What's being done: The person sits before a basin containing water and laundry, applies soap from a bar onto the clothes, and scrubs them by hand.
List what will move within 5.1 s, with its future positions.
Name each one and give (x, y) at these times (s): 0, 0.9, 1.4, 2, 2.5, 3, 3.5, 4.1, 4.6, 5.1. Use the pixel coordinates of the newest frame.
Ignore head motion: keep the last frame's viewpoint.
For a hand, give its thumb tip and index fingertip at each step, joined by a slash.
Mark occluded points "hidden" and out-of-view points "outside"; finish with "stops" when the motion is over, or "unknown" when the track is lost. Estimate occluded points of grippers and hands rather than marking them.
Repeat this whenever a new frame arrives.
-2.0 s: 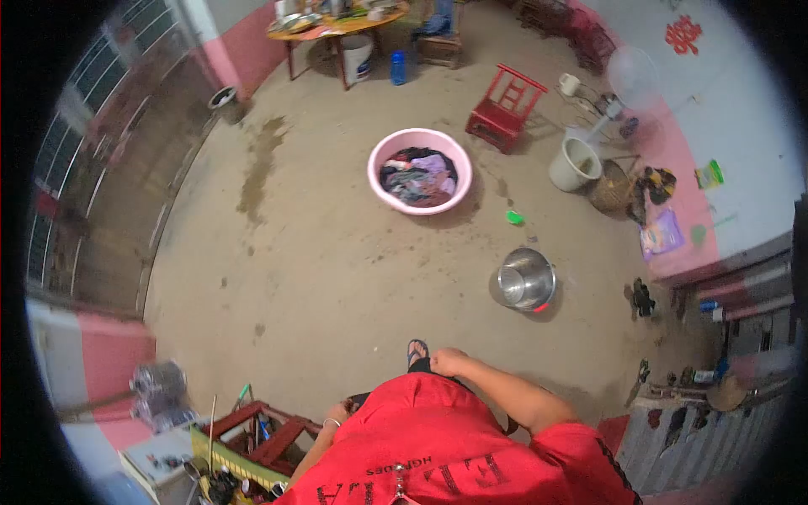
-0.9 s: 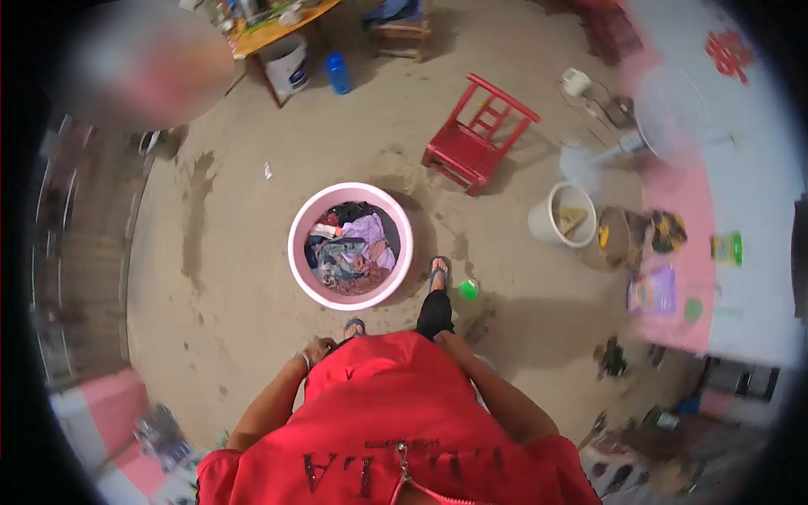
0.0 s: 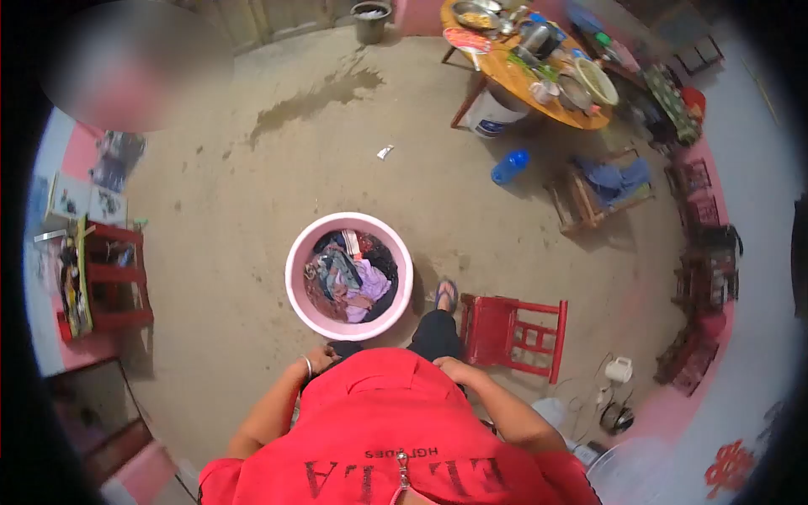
small red wooden chair: (505, 335) (505, 335) (486, 332) (476, 316) (452, 301) (443, 296) stops
brown striped shirt: (321, 299) (321, 299) (321, 299) (321, 299) (321, 299) (321, 299) (321, 299) (321, 299) (321, 301) (341, 296)
pile of mixed laundry: (353, 274) (353, 274) (353, 274) (353, 274) (353, 274) (353, 274) (353, 274) (355, 274) (354, 274) (371, 270)
left hand: (342, 359)/(334, 363) (396, 345)/(396, 350) (404, 304)/(405, 306) (396, 286)/(392, 286) (383, 284)/(377, 285) (393, 294)/(388, 296) (402, 301)/(397, 301) (355, 293)/(347, 294) (340, 282)/(318, 286) (362, 285)/(351, 288)
right hand: (426, 375)/(429, 377) (448, 294)/(451, 292) (472, 318)/(472, 316) (470, 303)/(462, 302) (446, 295)/(444, 297) (412, 297)/(401, 293) (407, 295)/(401, 293) (407, 295)/(405, 294) (334, 266)/(318, 258) (365, 276)/(361, 264)

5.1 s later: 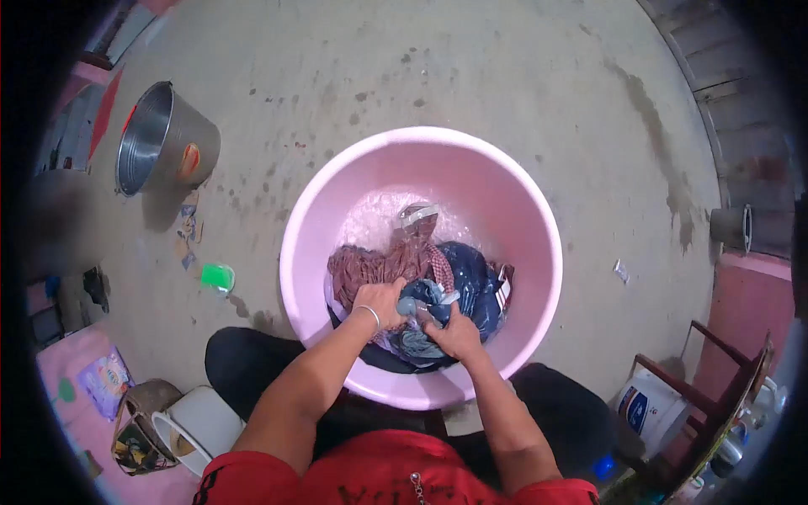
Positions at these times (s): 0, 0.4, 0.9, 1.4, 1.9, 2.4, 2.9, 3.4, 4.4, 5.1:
brown striped shirt: (376, 265) (379, 273) (376, 276) (389, 269) (395, 250) (414, 219) (399, 241) (408, 223) (445, 218) (514, 284)
left hand: (405, 316)/(398, 290) (392, 332)/(393, 314) (392, 333)/(396, 310) (388, 331)/(399, 305) (373, 231)/(381, 205) (403, 248)/(393, 216) (393, 209)/(409, 205) (401, 230)/(375, 203) (408, 266)/(403, 248) (360, 264)/(351, 257)
right hand: (427, 326)/(452, 305) (423, 344)/(449, 321) (435, 291)/(459, 274) (441, 291)/(448, 258) (430, 252)/(433, 235) (431, 232)/(433, 209) (368, 273)/(376, 263) (439, 238)/(450, 222) (567, 259)/(512, 293) (715, 318)/(699, 307)

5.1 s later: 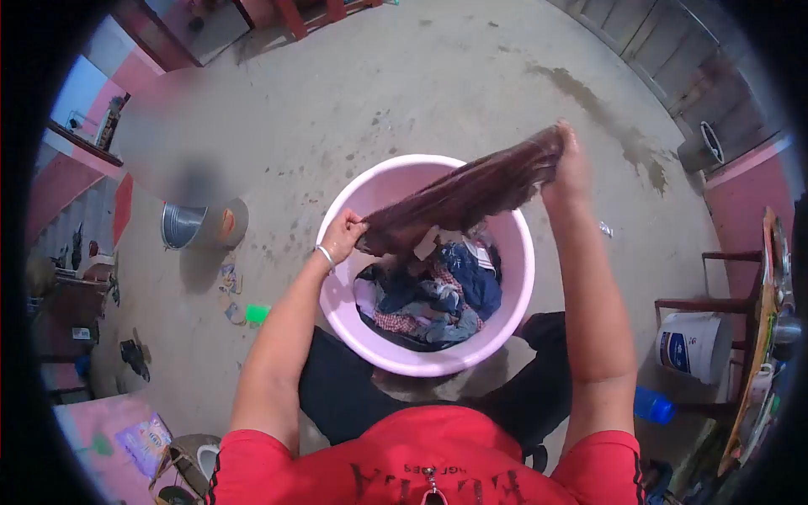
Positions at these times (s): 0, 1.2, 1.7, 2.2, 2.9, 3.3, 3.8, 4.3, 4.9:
brown striped shirt: (457, 199) (428, 275) (432, 274) (446, 264) (471, 240) (453, 238) (416, 191) (423, 291) (431, 276)
left hand: (365, 226)/(360, 225) (391, 264)/(380, 274) (371, 250)/(380, 251) (454, 286)/(456, 272) (389, 299)/(396, 289) (333, 306)/(333, 292) (252, 235)/(270, 213) (322, 330)/(338, 321) (361, 359)/(362, 357)
right hand: (560, 124)/(547, 128) (448, 287)/(455, 292) (498, 290)/(511, 299) (437, 294)/(437, 295) (614, 156)/(601, 162) (593, 115)/(594, 121) (604, 106)/(606, 103) (576, 236)/(577, 228) (555, 282)/(552, 280)

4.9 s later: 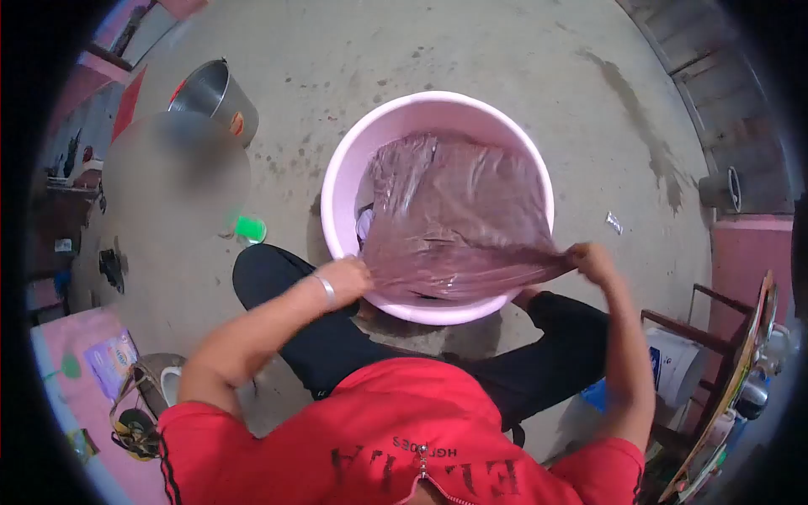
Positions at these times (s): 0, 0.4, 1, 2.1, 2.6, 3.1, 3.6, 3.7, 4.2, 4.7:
brown striped shirt: (454, 217) (436, 215) stops
green soap bar: (250, 229) (250, 229) (250, 229) (348, 207) (456, 265) (453, 257) (467, 231) (480, 225) (449, 246) (433, 235)
clear round soap dish: (251, 236) (251, 236) (251, 236) (341, 212) (452, 265) (452, 255) (447, 241) (440, 228) (290, 164) (291, 242)
left hand: (360, 291)/(361, 289) (322, 254)/(326, 234) (262, 251)/(264, 250) (323, 188)/(336, 177) (450, 252)/(453, 240) (437, 252)/(446, 239) (424, 232)/(433, 224) (416, 222)/(427, 212) (274, 183)/(275, 175) (301, 265)/(304, 270)
right hand: (571, 258)/(567, 254) (484, 267)/(490, 258) (452, 283)/(455, 283) (353, 187)/(342, 168) (465, 274)/(473, 234) (456, 267)/(472, 238) (473, 235)/(489, 218) (489, 230)/(492, 218) (446, 244)/(442, 241) (418, 241)/(440, 233)

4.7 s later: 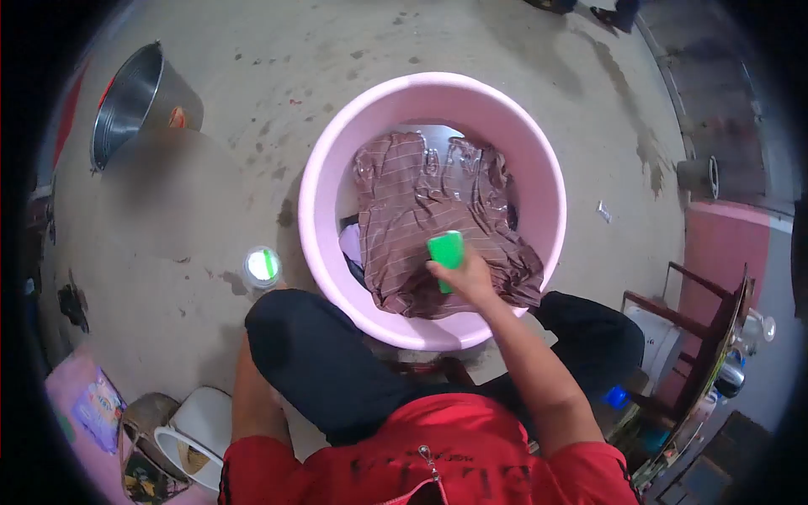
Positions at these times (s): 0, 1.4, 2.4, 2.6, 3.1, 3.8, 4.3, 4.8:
brown striped shirt: (436, 221) (448, 244) (446, 252) (453, 247) (481, 246) (461, 252) (436, 244) (447, 246)
green soap bar: (447, 258) (494, 228) (471, 182) (485, 254) (461, 249) (472, 233) (436, 256) (473, 242)
left hand: (274, 284)/(279, 288) (433, 355)/(427, 350) (475, 371)/(464, 372) (462, 299)/(448, 302) (438, 252)/(438, 263) (384, 239)/(395, 236) (397, 285)/(389, 289) (405, 308)/(394, 291)
right hand: (430, 266)/(451, 251) (486, 246)/(504, 237) (460, 202)/(479, 193) (479, 260)/(492, 241) (458, 260)/(479, 234) (467, 248)/(485, 233) (441, 267)/(458, 248) (470, 273)/(477, 250)

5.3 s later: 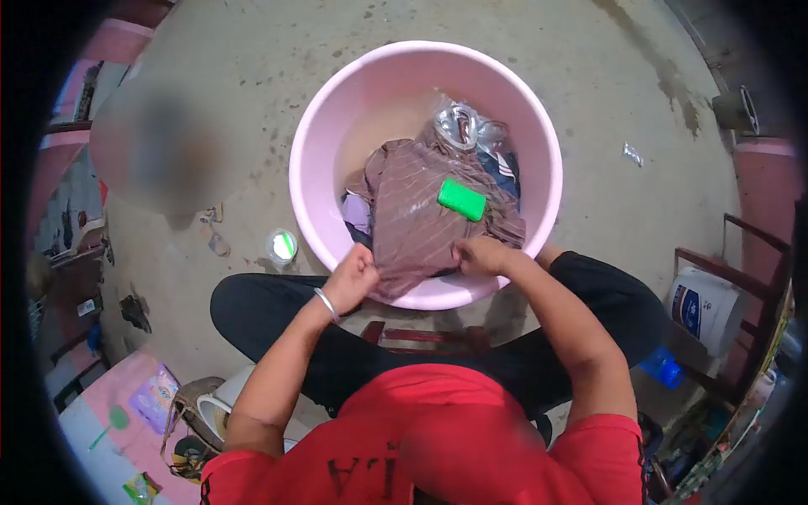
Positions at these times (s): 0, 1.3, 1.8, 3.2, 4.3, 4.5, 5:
brown striped shirt: (427, 215) (411, 210) (385, 209) (442, 242) (447, 235) (444, 235) (433, 243)
green soap bar: (462, 199) (381, 282) (398, 202) (423, 179) (483, 186) (476, 192) (421, 203)
left hand: (376, 273)/(371, 266) (402, 315)/(415, 320) (450, 359)/(434, 360) (421, 290)/(416, 285) (407, 244)/(407, 222) (403, 244)/(398, 227) (359, 238)/(375, 228)
right hand: (461, 257)/(458, 250) (389, 276)/(379, 255) (401, 214)/(395, 196) (422, 192)/(425, 173) (479, 166)/(483, 161) (465, 186)/(475, 176) (422, 213)/(424, 198)

